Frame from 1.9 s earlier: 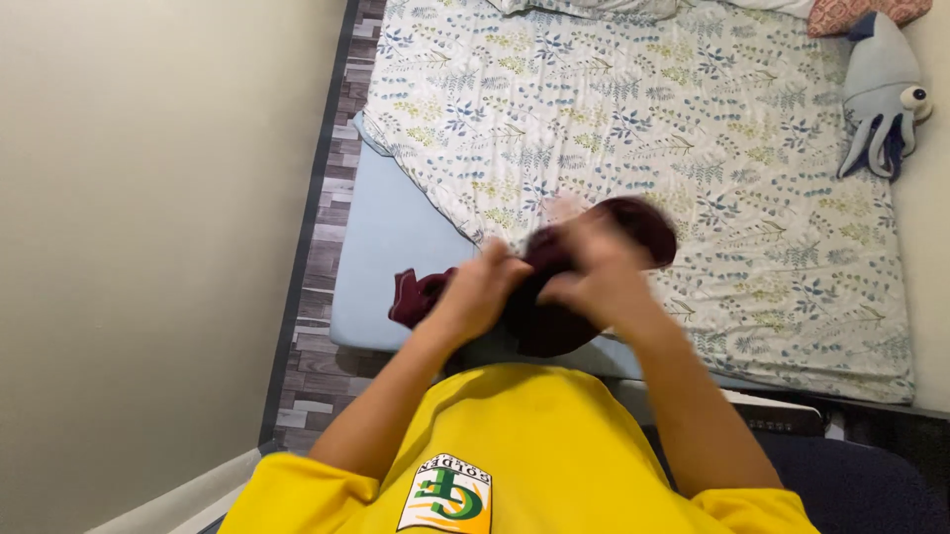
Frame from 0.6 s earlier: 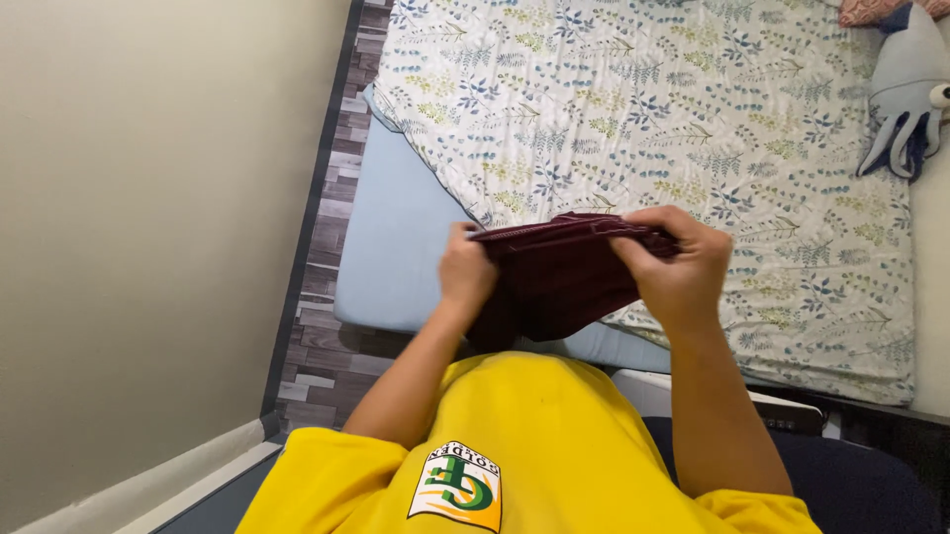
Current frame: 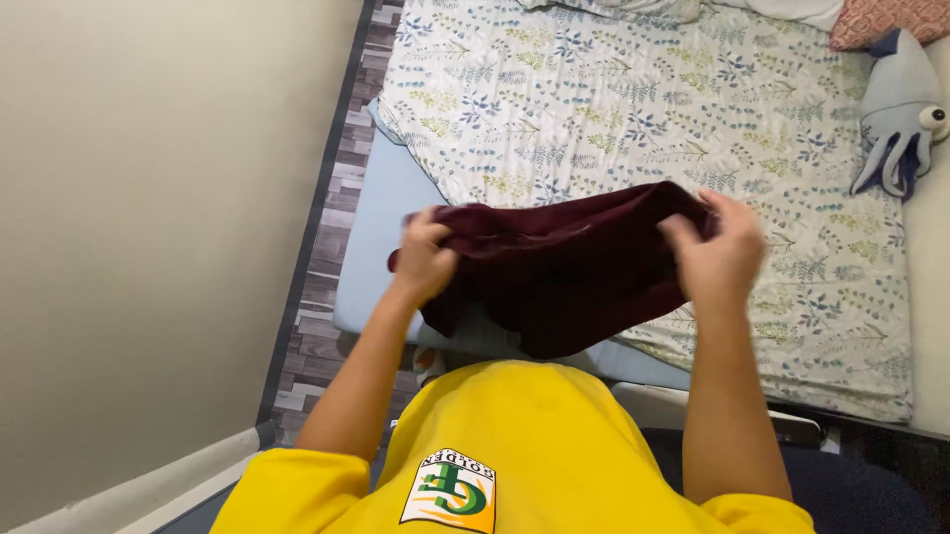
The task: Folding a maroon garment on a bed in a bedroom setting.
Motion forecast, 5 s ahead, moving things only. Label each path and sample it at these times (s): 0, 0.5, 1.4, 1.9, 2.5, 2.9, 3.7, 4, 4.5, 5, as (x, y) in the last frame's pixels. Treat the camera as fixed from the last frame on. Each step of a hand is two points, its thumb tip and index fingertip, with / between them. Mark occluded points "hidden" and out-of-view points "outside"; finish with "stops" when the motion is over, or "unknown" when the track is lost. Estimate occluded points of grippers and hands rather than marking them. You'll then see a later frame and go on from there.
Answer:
maroon garment: (561, 267) (536, 308) (562, 285) (571, 272) (567, 264) (530, 277) (511, 290) (508, 313) (515, 308) (520, 309)
left hand: (454, 244)/(465, 230) (524, 304)/(523, 288) (490, 286)/(502, 250) (486, 249)/(492, 249) (500, 252)/(515, 247) (493, 236)/(481, 232) (519, 231)/(525, 243) (504, 273)/(501, 267) (508, 272)/(523, 249) (514, 275)/(532, 250)
right hand: (669, 223)/(705, 195) (546, 302)/(547, 280) (619, 239)/(619, 228) (646, 209)/(651, 207) (610, 193)/(634, 189) (549, 238)/(582, 230) (525, 283)/(526, 275) (538, 291)/(535, 281) (533, 287)/(527, 277) (535, 271)/(533, 265)

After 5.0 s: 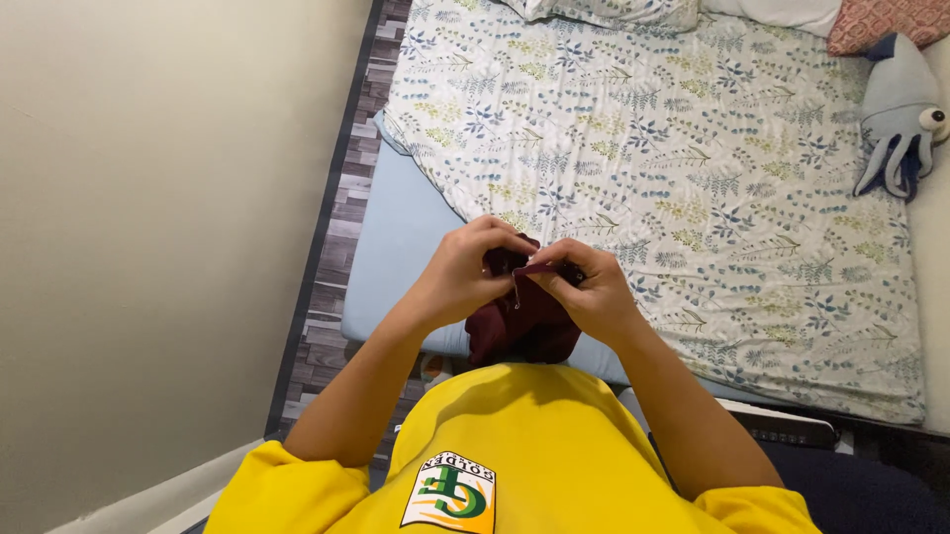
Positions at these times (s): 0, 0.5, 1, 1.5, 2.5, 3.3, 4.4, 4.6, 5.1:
maroon garment: (521, 311) (526, 308) (533, 302) (529, 296) (515, 278) (527, 249) (537, 249) (536, 254) (543, 273)
left hand: (514, 277)/(531, 252) (535, 242)/(526, 236) (534, 265)/(524, 256) (522, 249)/(516, 229) (236, 122)/(243, 122) (502, 293)/(503, 275) (532, 255)/(541, 223) (548, 286)/(561, 269) (519, 232)/(533, 215)
right hand: (536, 274)/(533, 267) (533, 267)/(534, 262) (548, 249)/(550, 243) (542, 258)/(547, 228) (789, 194)/(796, 169) (597, 249)/(604, 240) (572, 294)/(554, 278) (586, 298)/(563, 284) (605, 280)/(587, 259)

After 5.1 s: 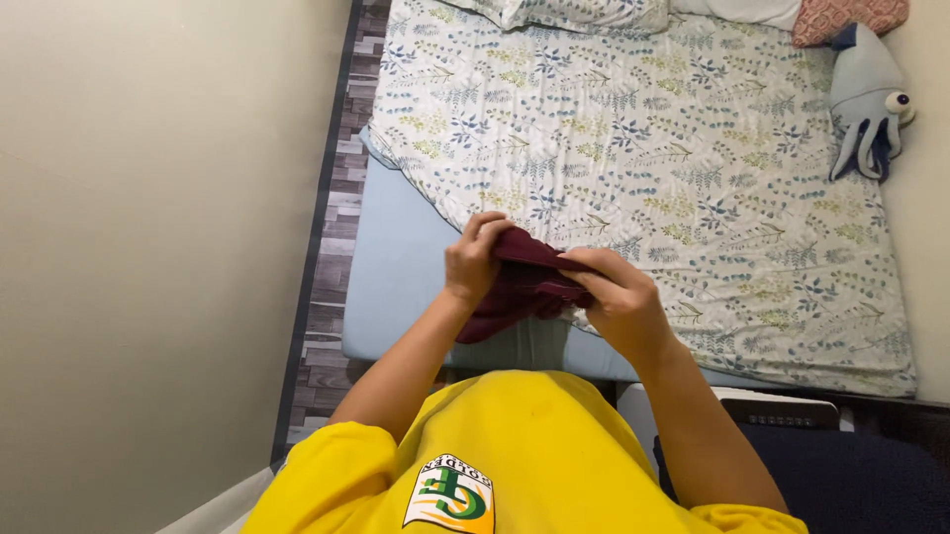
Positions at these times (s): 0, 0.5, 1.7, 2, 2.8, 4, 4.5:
maroon garment: (522, 282) (517, 244) (513, 241) (506, 206) (524, 282) (518, 268) (504, 280)
left hand: (498, 242)/(510, 224) (308, 226)/(316, 223) (261, 230)/(270, 219) (235, 159)/(229, 161) (240, 234)/(245, 211) (364, 355)/(373, 346) (374, 293)/(371, 295)
right hand: (583, 286)/(563, 267) (753, 196)/(753, 176) (808, 218)/(820, 198) (811, 217)/(810, 196) (873, 298)/(873, 297) (709, 395)/(701, 379) (662, 328)/(661, 329)

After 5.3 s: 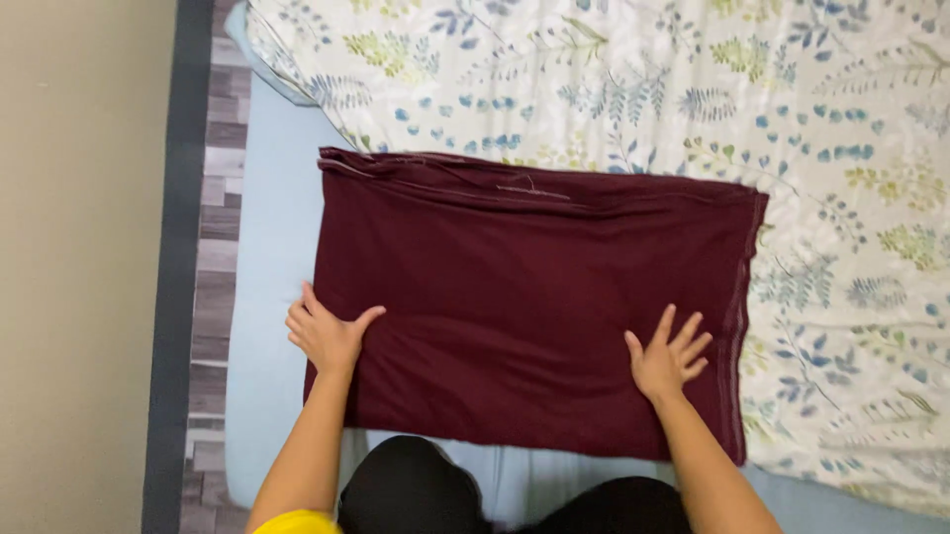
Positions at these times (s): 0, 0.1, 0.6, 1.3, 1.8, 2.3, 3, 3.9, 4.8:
maroon garment: (531, 304) (531, 304) (584, 264) (566, 442) (565, 305) (643, 379) (620, 202) (572, 418) (568, 236)
left hand: (379, 308)/(304, 284) (374, 303)/(305, 284) (457, 331)/(455, 296) (369, 337)/(380, 326) (422, 238)/(422, 223) (405, 458)/(420, 431) (384, 159)/(358, 119) (343, 525)/(371, 526) (444, 287)/(440, 242)
right hand: (628, 334)/(675, 304) (632, 324)/(680, 291) (460, 358)/(473, 280) outside/(759, 525) (708, 296)/(721, 257) (813, 485)/(792, 467) (927, 297)/(916, 273) outside (629, 376)/(642, 323)

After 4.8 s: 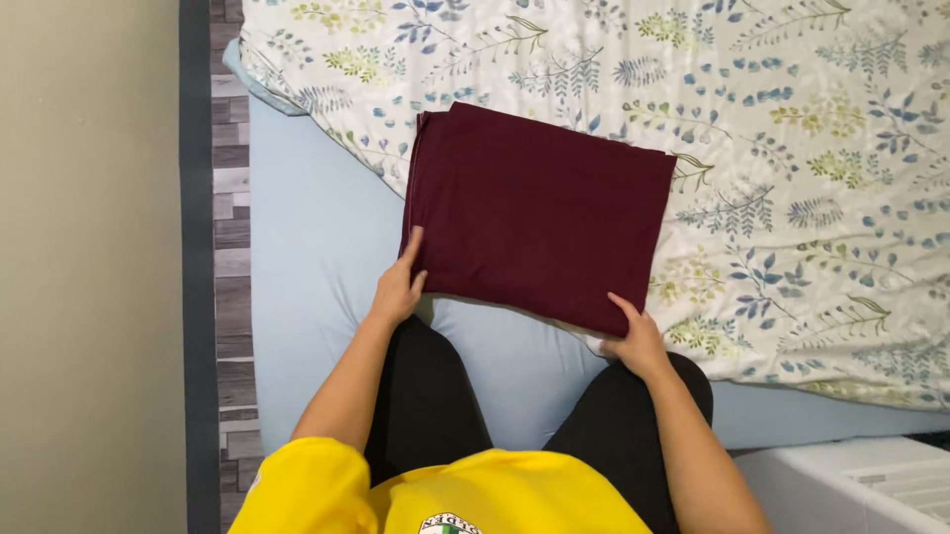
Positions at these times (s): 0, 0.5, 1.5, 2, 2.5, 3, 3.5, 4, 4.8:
maroon garment: (537, 217) (510, 254) (533, 224) (542, 211) (530, 218) (553, 329) outside outside outside
left hand: (427, 277)/(418, 234) (321, 191)/(328, 162) (451, 300)/(453, 290) (446, 179)/(430, 162) (462, 214)/(466, 226) (431, 337)/(449, 306) (605, 529)/(578, 421) outside outside
right hand: (609, 343)/(615, 291) (687, 329)/(690, 302) (615, 354)/(613, 330) (645, 214)/(656, 209) (599, 243)/(600, 245) (677, 370)/(653, 331) outside unknown

